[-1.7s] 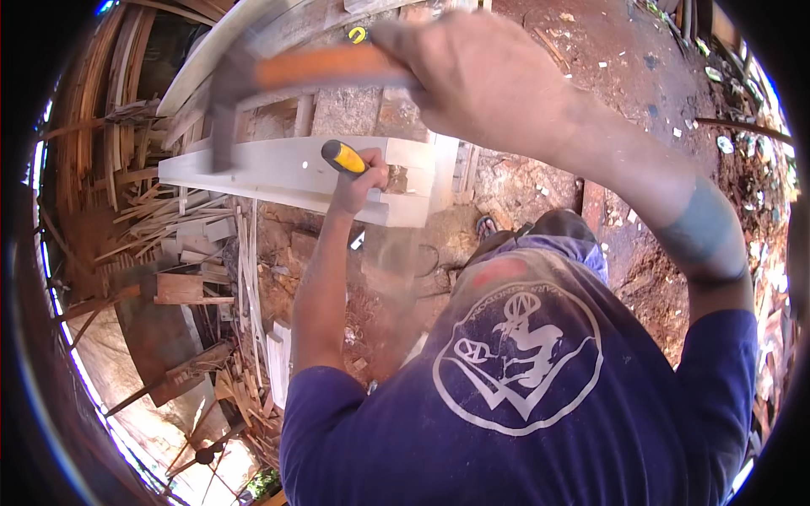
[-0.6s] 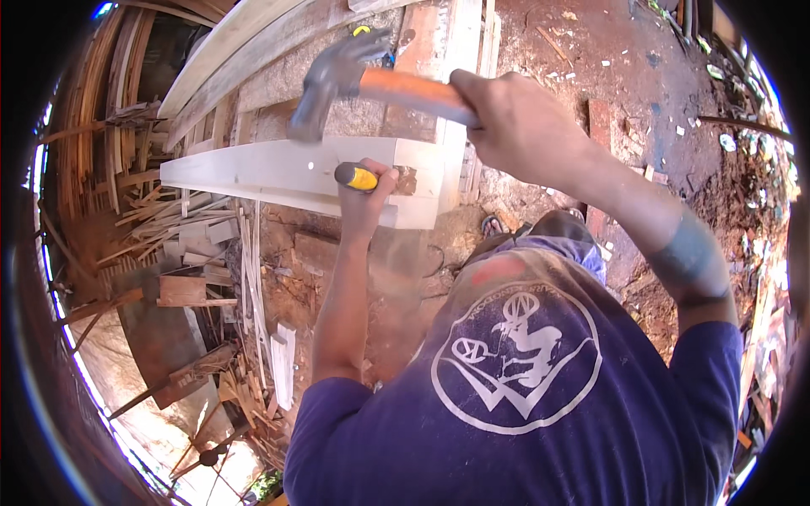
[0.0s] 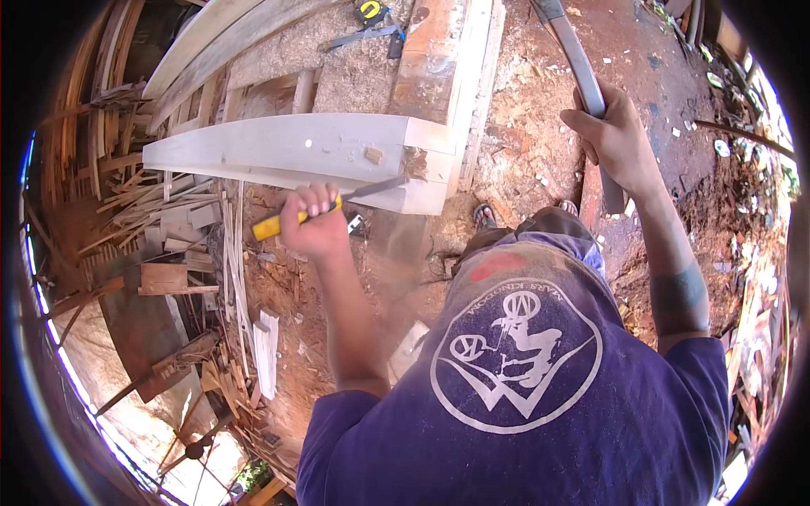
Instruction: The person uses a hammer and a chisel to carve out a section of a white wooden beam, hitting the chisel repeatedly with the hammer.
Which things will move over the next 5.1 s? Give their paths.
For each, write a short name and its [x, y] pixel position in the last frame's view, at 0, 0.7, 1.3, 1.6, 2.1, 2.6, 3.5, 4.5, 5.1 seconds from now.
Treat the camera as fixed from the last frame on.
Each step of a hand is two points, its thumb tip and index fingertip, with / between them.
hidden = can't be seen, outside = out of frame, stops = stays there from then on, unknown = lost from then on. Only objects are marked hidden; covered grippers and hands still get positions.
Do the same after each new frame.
claw hammer with orange and grey handle: [582, 73] [564, 94] [325, 122] [155, 18] [374, 109] [598, 79] [549, 73] [408, 91] [519, 38]
chisel with yellow and black handle: [323, 206] [359, 172] [358, 153] [358, 152] [367, 145] [368, 191] [381, 148] [371, 138] [367, 170]
left hand: [289, 198]/[298, 214] [374, 148]/[369, 156] [377, 126]/[373, 146] [382, 129]/[375, 151] [391, 123]/[389, 137] [385, 159]/[387, 168] [402, 127]/[392, 153] [396, 119]/[385, 143] [389, 143]/[385, 170]
right hand: [565, 113]/[576, 118] [575, 140]/[579, 127] [467, 116]/[443, 88] [364, 29]/outside [489, 114]/[471, 92] [604, 129]/[605, 120] [561, 127]/[573, 124] [498, 97]/[485, 83] [554, 93]/[551, 79]

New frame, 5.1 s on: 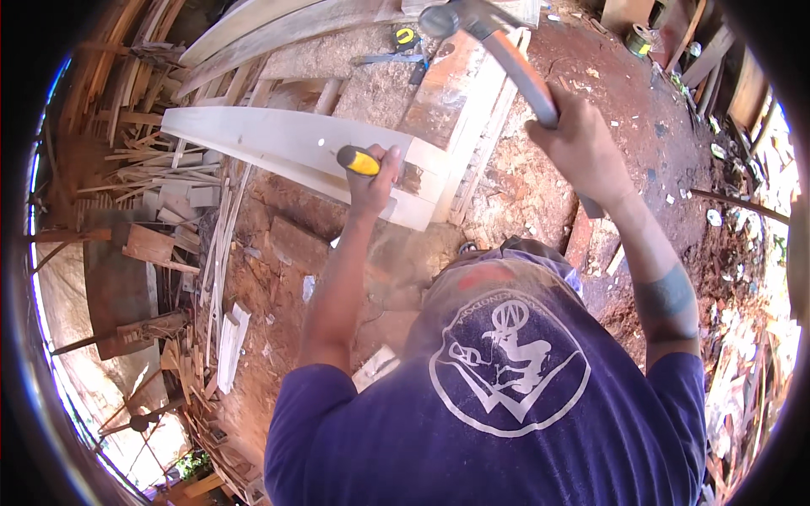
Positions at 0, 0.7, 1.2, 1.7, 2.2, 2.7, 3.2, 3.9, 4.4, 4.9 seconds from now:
claw hammer with orange and grey handle: [519, 73] [417, 70] [473, 72] [543, 82] [518, 16] [417, 113] [544, 91] [407, 114] [425, 132] [585, 136]
chisel with yellow and black handle: [371, 167] [380, 153] [379, 161] [387, 136] [375, 152] [380, 152] [362, 193] [371, 160] [374, 164] [409, 152]
left hand: [395, 148]/[386, 171] [405, 134]/[395, 155] [402, 150]/[399, 167] [409, 129]/[395, 150] [399, 139]/[388, 162] [406, 137]/[394, 159] [382, 168]/[385, 185] [399, 146]/[389, 166] [399, 150]/[391, 171] [433, 141]/[424, 148]
right hand: [539, 121]/[540, 111] [500, 97]/[499, 81] [531, 119]/[522, 106] [558, 129]/[562, 122] [493, 32]/[500, 13] [495, 134]/[481, 110] [559, 134]/[562, 125] [479, 133]/[468, 113] [487, 153]/[478, 136] [585, 178]/[589, 171]

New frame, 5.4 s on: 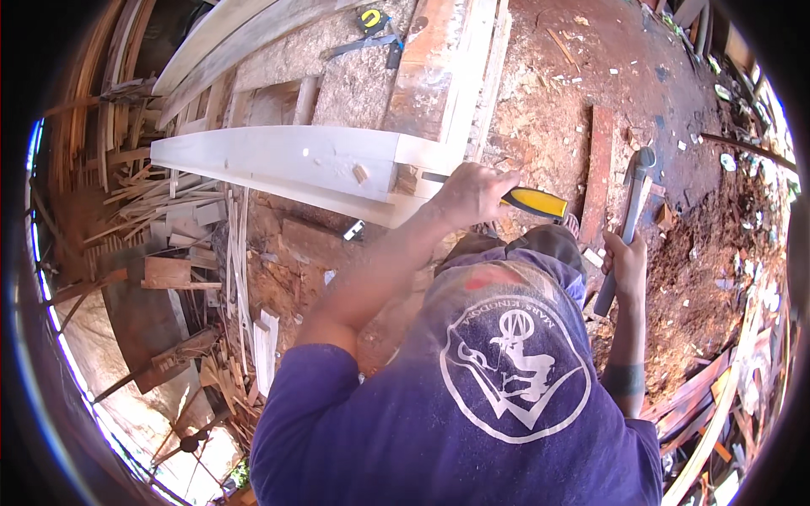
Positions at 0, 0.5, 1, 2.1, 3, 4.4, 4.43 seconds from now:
claw hammer with orange and grey handle: [632, 215] [643, 260] [622, 262] [631, 274] [673, 310] [612, 269] [622, 273]
chisel with yellow and black handle: [504, 194] [499, 185] [494, 189] [466, 180] [490, 203] [480, 198] [480, 195]
left hand: [509, 204]/[505, 189] [503, 194]/[506, 178] [496, 193]/[501, 179] [475, 181]/[470, 182] [491, 205]/[500, 195] [481, 197]/[485, 186] [480, 198]/[485, 186]
right hand: [609, 232]/[611, 238] [619, 263]/[621, 265] [601, 264]/[600, 271] [598, 277]/[604, 279] [647, 297]/[649, 300] [579, 278]/[575, 286] [586, 278]/[580, 286]

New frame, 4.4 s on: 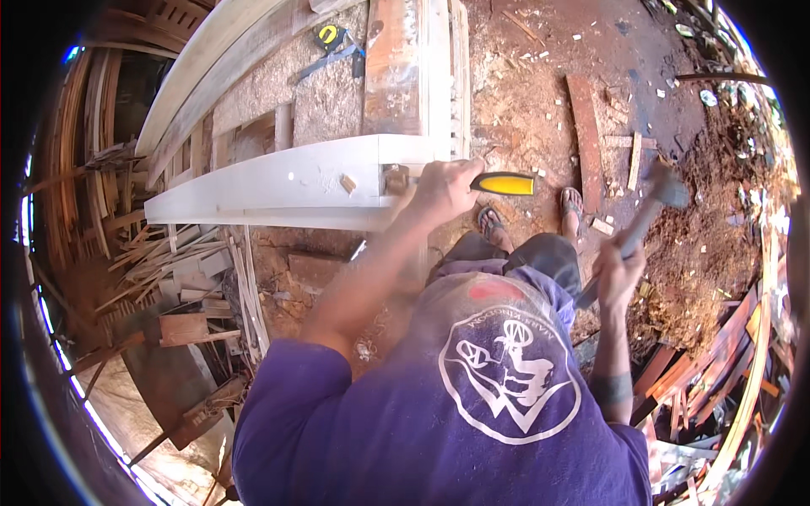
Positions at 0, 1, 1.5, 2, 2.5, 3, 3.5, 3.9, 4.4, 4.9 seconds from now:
claw hammer with orange and grey handle: [637, 228] [615, 231] [626, 238] [583, 236] [635, 248] [664, 262] [631, 254] [642, 218] [635, 165] [586, 131]
chisel with yellow and black handle: [473, 182] [490, 197] [493, 195] [490, 195] [486, 196] [478, 192] [465, 188] [208, 202] [335, 176] [342, 189]
left hand: [475, 185]/[476, 172] [499, 198]/[500, 192] [501, 200]/[502, 191] [498, 204]/[499, 196] [491, 198]/[494, 188] [479, 200]/[486, 189] [468, 196]/[472, 185] [213, 175]/[223, 192] [358, 160]/[352, 175] [353, 167]/[356, 177]
right hand: [600, 242]/[597, 252] [590, 250]/[594, 256] [600, 252]/[604, 256] [577, 263]/[577, 259] [609, 263]/[610, 253] [627, 260]/[624, 262] [593, 254]/[598, 256] [610, 229]/[614, 235] [608, 183]/[616, 189] [577, 155]/[589, 163]

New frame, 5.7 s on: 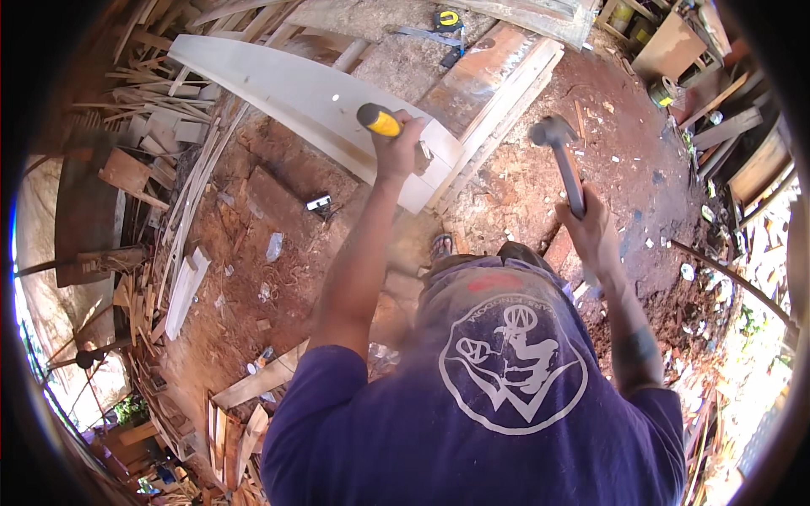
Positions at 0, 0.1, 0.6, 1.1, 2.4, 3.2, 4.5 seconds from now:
claw hammer with orange and grey handle: [568, 175] [543, 141] [439, 37] [414, 4] [577, 113] [403, 99] [618, 136]
chisel with yellow and black handle: [392, 129] [387, 126] [388, 119] [390, 124] [367, 163] [380, 144] [407, 100]
left hand: [417, 118]/[409, 136] [416, 118]/[408, 134] [418, 120]/[407, 137] [419, 119]/[409, 136] [393, 144]/[389, 152] [406, 128]/[398, 135] [420, 104]/[415, 118]
right hand: [564, 204]/[577, 209] [553, 179]/[568, 177] [512, 87]/[518, 67] [507, 87]/[509, 76] [574, 153]/[580, 156] [497, 111]/[487, 87] [612, 171]/[616, 168]

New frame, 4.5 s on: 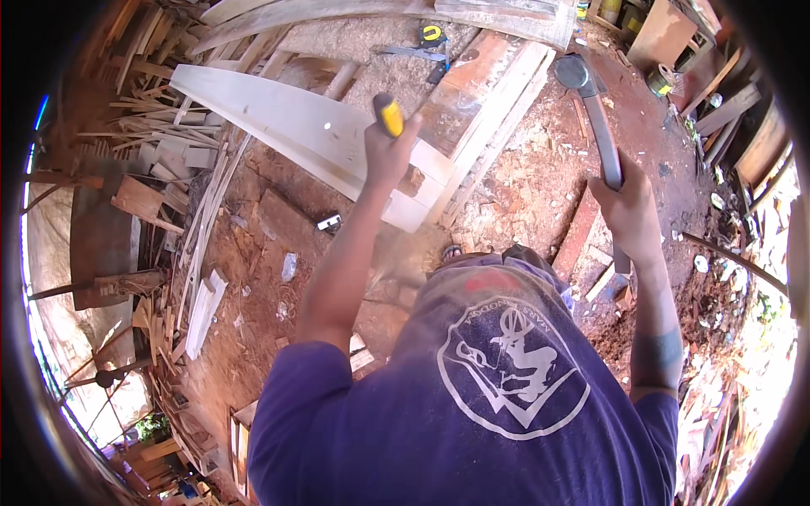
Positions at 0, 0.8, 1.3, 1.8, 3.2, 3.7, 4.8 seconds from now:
claw hammer with orange and grey handle: [604, 142] [449, 26] [439, 121] [578, 119] [488, 89] [495, 105] [466, 110]
chisel with yellow and black handle: [394, 125] [384, 138] [385, 141] [360, 176] [371, 189] [372, 161] [375, 172]
left hand: [407, 127]/[403, 142] [410, 129]/[400, 148] [414, 131]/[404, 149] [383, 153]/[383, 173] [397, 168]/[396, 180] [395, 144]/[386, 167] [400, 166]/[394, 183]
right hand: [599, 180]/[605, 176] [486, 89]/[488, 73] [500, 147]/[493, 131] [583, 160]/[588, 149] [530, 145]/[526, 127] [529, 158]/[529, 144] [518, 161]/[514, 144]

